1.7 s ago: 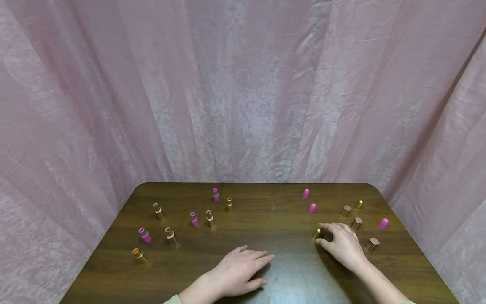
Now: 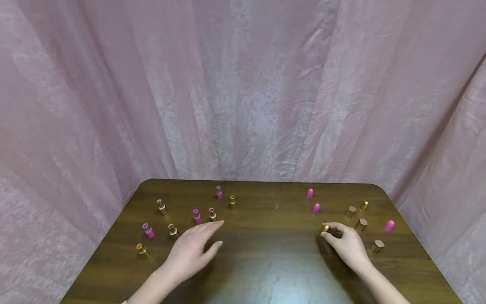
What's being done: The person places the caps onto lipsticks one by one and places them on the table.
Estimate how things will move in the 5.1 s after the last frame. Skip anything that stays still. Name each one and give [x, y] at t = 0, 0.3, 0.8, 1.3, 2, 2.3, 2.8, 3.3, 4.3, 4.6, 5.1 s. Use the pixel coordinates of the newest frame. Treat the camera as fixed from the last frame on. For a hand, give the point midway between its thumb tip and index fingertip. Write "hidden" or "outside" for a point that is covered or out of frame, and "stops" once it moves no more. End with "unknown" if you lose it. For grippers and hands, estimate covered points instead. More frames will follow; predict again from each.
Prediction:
gold bullet-shaped lipstick cap: [324, 230] [326, 229] [327, 228] [330, 227] [334, 224] [334, 224] [335, 224] [334, 224] [328, 221] [323, 221] [310, 218]
gold lipstick tube: [143, 251] [143, 251] [143, 251] [143, 251] [143, 250] [143, 248] [142, 249] [164, 232] [233, 217] [251, 219] [261, 219]
left hand: [221, 231] [184, 225] [137, 230] [140, 243] [145, 250] [146, 249] [145, 248] [162, 236] [229, 220] [246, 220] [256, 220]
right hand: [319, 228] [321, 226] [322, 225] [325, 225] [334, 224] [333, 225] [334, 225] [332, 225] [326, 221] [322, 220] [308, 217]

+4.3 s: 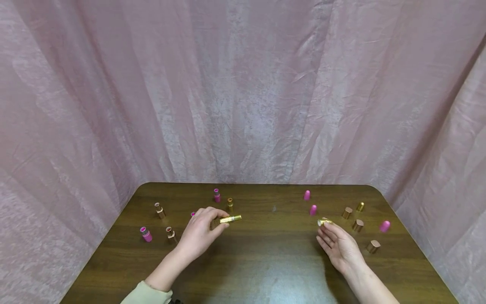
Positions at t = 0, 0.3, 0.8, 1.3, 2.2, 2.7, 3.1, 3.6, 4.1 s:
gold bullet-shaped lipstick cap: [324, 222] [320, 221] [307, 219] [296, 220] [280, 222] stops
gold lipstick tube: [230, 219] [248, 220] [258, 221] [262, 222] [267, 223] [267, 224] [267, 226] [270, 229] [275, 229]
left hand: [226, 222] [244, 222] [254, 222] [257, 223] [263, 223] [265, 224] [266, 227] [268, 231] [274, 229]
right hand: [322, 222] [319, 221] [304, 218] [293, 219] [279, 221] [277, 222] [276, 222] [274, 222] [290, 226]

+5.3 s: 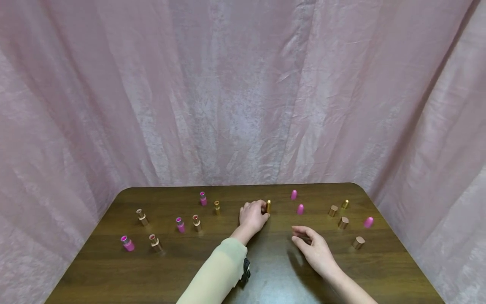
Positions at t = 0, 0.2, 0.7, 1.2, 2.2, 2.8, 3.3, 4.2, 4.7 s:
rose-gold faceted lipstick cap: [358, 242] [358, 242] [358, 242] [358, 242] [359, 242] [358, 243] [355, 237] [322, 230] [321, 229]
left hand: [266, 211] [266, 211] [260, 217] [247, 245] [263, 271] [265, 271] [261, 270] [238, 261] [189, 238]
right hand: [290, 230] [293, 230] [321, 225] [348, 229] [353, 240] [351, 240] [347, 237] [318, 229] [318, 230]

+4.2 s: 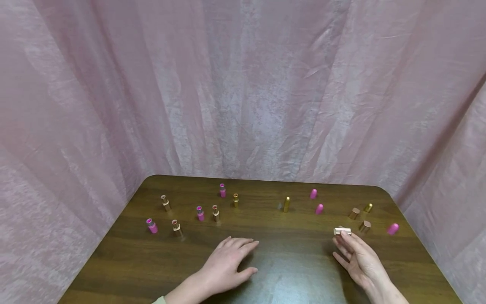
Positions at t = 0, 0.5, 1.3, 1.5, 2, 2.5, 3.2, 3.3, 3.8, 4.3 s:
rose-gold faceted lipstick cap: [342, 231] [342, 231] [338, 232] [338, 233] [337, 233] [337, 232] [329, 228] [328, 228] [326, 227] [310, 224]
rose-gold lipstick tube: [177, 228] [177, 228] [177, 228] [177, 228] [177, 226] [189, 228] [233, 223] [235, 222] [243, 222] [261, 222]
left hand: [255, 254] [209, 227] [174, 228] [175, 229] [176, 230] [187, 232] [225, 226] [227, 223] [235, 221] [253, 223]
right hand: [338, 230] [338, 232] [334, 232] [333, 232] [333, 233] [332, 232] [326, 228] [326, 228] [322, 227] [307, 223]

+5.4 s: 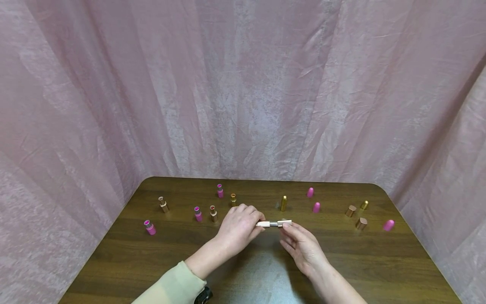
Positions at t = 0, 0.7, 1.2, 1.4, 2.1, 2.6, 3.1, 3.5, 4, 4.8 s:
rose-gold faceted lipstick cap: [285, 223] [280, 224] [276, 227] [276, 226] [274, 226] [273, 217] [272, 209] [272, 205] [273, 199] [273, 200]
rose-gold lipstick tube: [267, 224] [266, 226] [265, 227] [265, 227] [263, 228] [269, 223] [270, 216] [271, 212] [272, 207] [272, 208]
left hand: [261, 225] [263, 226] [264, 227] [263, 227] [264, 227] [267, 223] [268, 217] [269, 213] [270, 207] [263, 215]
right hand: [282, 223] [277, 224] [278, 224] [277, 225] [275, 227] [285, 229] [300, 236] [302, 238] [303, 239] [343, 232]

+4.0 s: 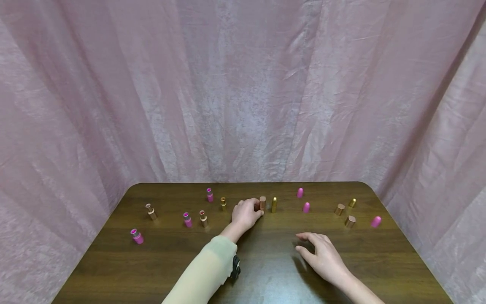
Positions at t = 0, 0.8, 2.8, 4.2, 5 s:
rose-gold faceted lipstick cap: [350, 221] [350, 221] [350, 221] [322, 225] [318, 226]
left hand: [260, 209] [254, 217] [288, 277] [247, 252] [202, 230]
right hand: [294, 240] [332, 231] [346, 220] [320, 225] [317, 226]

